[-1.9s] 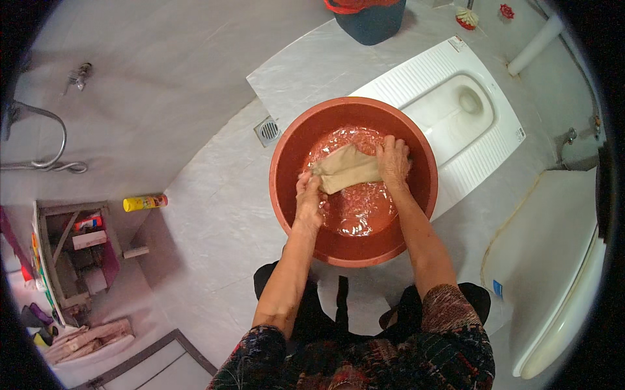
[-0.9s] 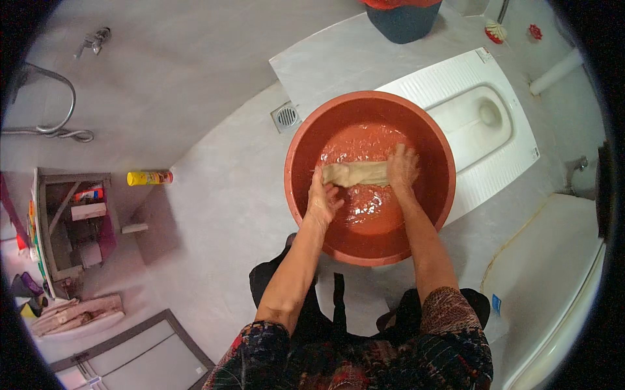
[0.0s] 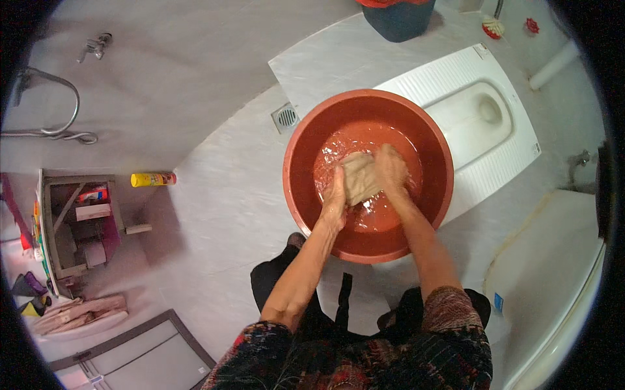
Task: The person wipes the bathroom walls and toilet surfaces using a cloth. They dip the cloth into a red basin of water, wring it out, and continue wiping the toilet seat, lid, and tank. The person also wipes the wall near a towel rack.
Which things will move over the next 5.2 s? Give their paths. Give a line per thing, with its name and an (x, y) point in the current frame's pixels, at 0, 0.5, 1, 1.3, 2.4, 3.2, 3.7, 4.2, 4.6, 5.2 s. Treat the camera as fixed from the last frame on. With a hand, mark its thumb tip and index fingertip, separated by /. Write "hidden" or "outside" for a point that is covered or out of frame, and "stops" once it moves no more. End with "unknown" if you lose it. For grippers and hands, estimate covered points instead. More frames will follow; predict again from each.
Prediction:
red plastic basin: (368, 175) (368, 175) (368, 175) (369, 175) (178, 127) (139, 123) (124, 118) (121, 117) (118, 116) (117, 114)
beige cloth: (359, 176) (342, 208) (360, 200) (190, 144) stops
small chrome tap handle: (98, 49) (98, 49) (98, 49) (98, 49) (98, 49) (109, 43) (114, 41) (116, 41) (118, 38) (109, 40)
left hand: (334, 168)/(347, 176) (320, 187)/(337, 193) (347, 180)/(356, 188) (321, 201)/(295, 192) (158, 211)/(161, 193) (120, 210)/(129, 190) (105, 207)/(114, 191) (100, 206)/(112, 191) (95, 207)/(111, 188) (96, 202)/(112, 185)
right hand: (376, 154)/(385, 155) (339, 189)/(341, 189) (359, 163)/(365, 164) (411, 120)/(419, 111) (219, 32)/(226, 23) (118, 47)/(125, 49) (124, 46)/(127, 49) (128, 38)/(135, 40) (132, 35)/(138, 35) (127, 38)/(137, 30)

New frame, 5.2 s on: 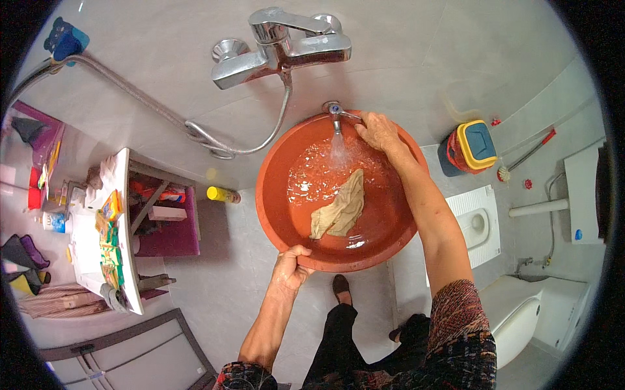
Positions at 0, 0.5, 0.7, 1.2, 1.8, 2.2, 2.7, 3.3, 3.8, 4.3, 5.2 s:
red plastic basin: (342, 191) (340, 192) (338, 191) (337, 198) (372, 235) (406, 243) (417, 230) stops
beige cloth: (340, 208) (340, 208) (340, 208) (340, 208) (340, 208) (340, 208) (340, 208) (413, 234) (405, 235) (421, 229) (415, 230)
left hand: (309, 250)/(306, 235) (305, 248)/(301, 230) (302, 249)/(300, 230) (301, 249)/(297, 232) (334, 265)/(332, 247) (371, 256)/(369, 243) (381, 236)/(377, 228) (393, 244)/(387, 241) (399, 223)/(407, 226) (392, 229)/(392, 232) (396, 225)/(398, 228)
right hand: (358, 126)/(361, 120) (364, 128)/(366, 124) (350, 138)/(355, 135) (403, 174)/(408, 169) (419, 237)/(424, 237) (440, 260)/(443, 260) (447, 249)/(454, 246) (413, 230)/(416, 226) (405, 244)/(408, 244) (427, 216)/(431, 212) (424, 219)/(429, 213)

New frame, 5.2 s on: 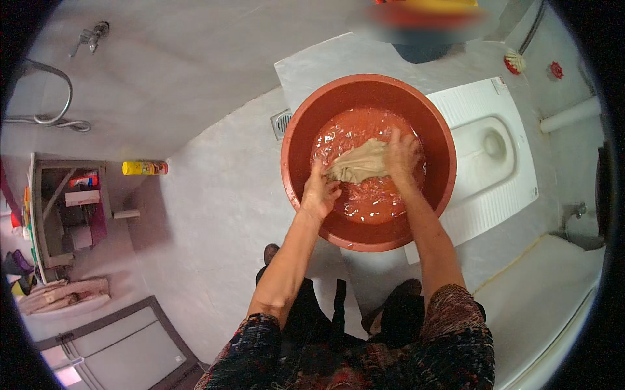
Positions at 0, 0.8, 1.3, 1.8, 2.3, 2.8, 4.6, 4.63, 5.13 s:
beige cloth: (359, 163) (340, 170) (349, 170) (319, 170) hidden hidden (339, 147) (337, 147) (404, 138)
left hand: (317, 157)/(333, 164) (337, 160)/(348, 163) (318, 142)/(358, 141) (356, 189)/(368, 176) (362, 192)/(358, 187) (362, 173)/(356, 173) (329, 145)/(327, 127) (328, 144)/(328, 129) (323, 139)/(299, 130)
right hand: (388, 144)/(395, 132) (311, 196)/(322, 198) (342, 148)/(338, 146) (327, 154)/(323, 152) (325, 158)/(335, 163) (337, 137)/(342, 147) (363, 139)/(354, 135) (363, 140)/(356, 140) (453, 136)/(446, 117)

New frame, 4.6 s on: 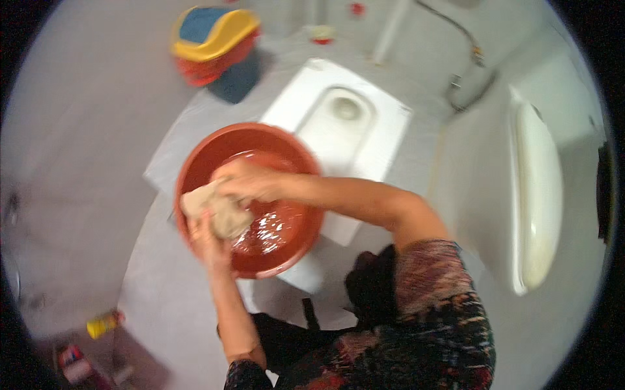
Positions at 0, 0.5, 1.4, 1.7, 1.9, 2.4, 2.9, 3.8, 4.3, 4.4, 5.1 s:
red plastic basin: (251, 200) (251, 200) (248, 203) (224, 192) (214, 183) (206, 175) stops
beige cloth: (221, 210) (259, 165) (310, 116) (322, 112) (328, 109) (327, 117) (454, 160) (428, 201) (487, 163) (491, 140) (464, 189)
left hand: (205, 210)/(200, 200) (203, 210)/(184, 215) (224, 260)/(221, 255) (197, 247)/(194, 239) (182, 234)/(180, 226) (166, 221)/(163, 214) (169, 220)/(162, 206) (446, 203)/(440, 191) (502, 190)/(504, 175) (508, 162)/(507, 153) (478, 188)/(478, 193)
right hand: (220, 191)/(217, 194) (274, 138)/(261, 130) (330, 86)/(309, 85) (343, 86)/(322, 82) (350, 84)/(330, 81) (351, 87)/(342, 88) (496, 153)/(489, 149) (484, 267)/(491, 231) (531, 219)/(531, 196) (531, 222)/(531, 199) (531, 228)/(531, 211)

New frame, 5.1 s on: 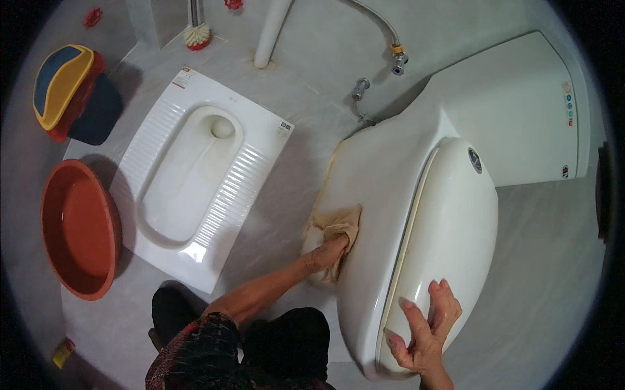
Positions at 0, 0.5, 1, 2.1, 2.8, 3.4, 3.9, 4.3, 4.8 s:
beige cloth: (334, 236) (401, 130) (332, 183) (312, 232) (416, 193) (400, 214) (316, 266) (320, 256) (328, 322)
left hand: (352, 238)/(356, 239) (421, 140)/(418, 153) (355, 188)/(350, 189) (329, 234)/(324, 231) (422, 241)/(423, 222) (404, 262)/(407, 241) (332, 263)/(336, 252) (334, 253)/(349, 255) (330, 296)/(354, 285)
right hand: (395, 333)/(405, 306) (393, 339)/(406, 308) (398, 336)/(412, 304) (398, 332)/(415, 300) (399, 335)/(441, 291) (414, 351)/(453, 292) (416, 348)/(447, 292) (405, 340)/(437, 294) outside

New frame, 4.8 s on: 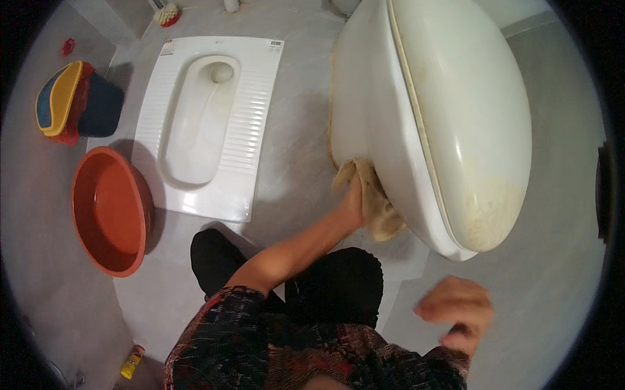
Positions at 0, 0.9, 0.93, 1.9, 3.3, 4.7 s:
beige cloth: (372, 200) (363, 219) (364, 218) (352, 200) hidden (458, 258)
left hand: (362, 159)/(389, 150) (338, 161)/(331, 128) (345, 154)/(333, 111) (465, 174)/(486, 130) (466, 176)/(486, 123) (455, 172)/(475, 124)
right hand: (437, 336)/(429, 311) (404, 208)/(397, 189) (412, 210)/(405, 191) (355, 163)/(368, 161) (404, 214)/(404, 198) (462, 248)/(465, 237)

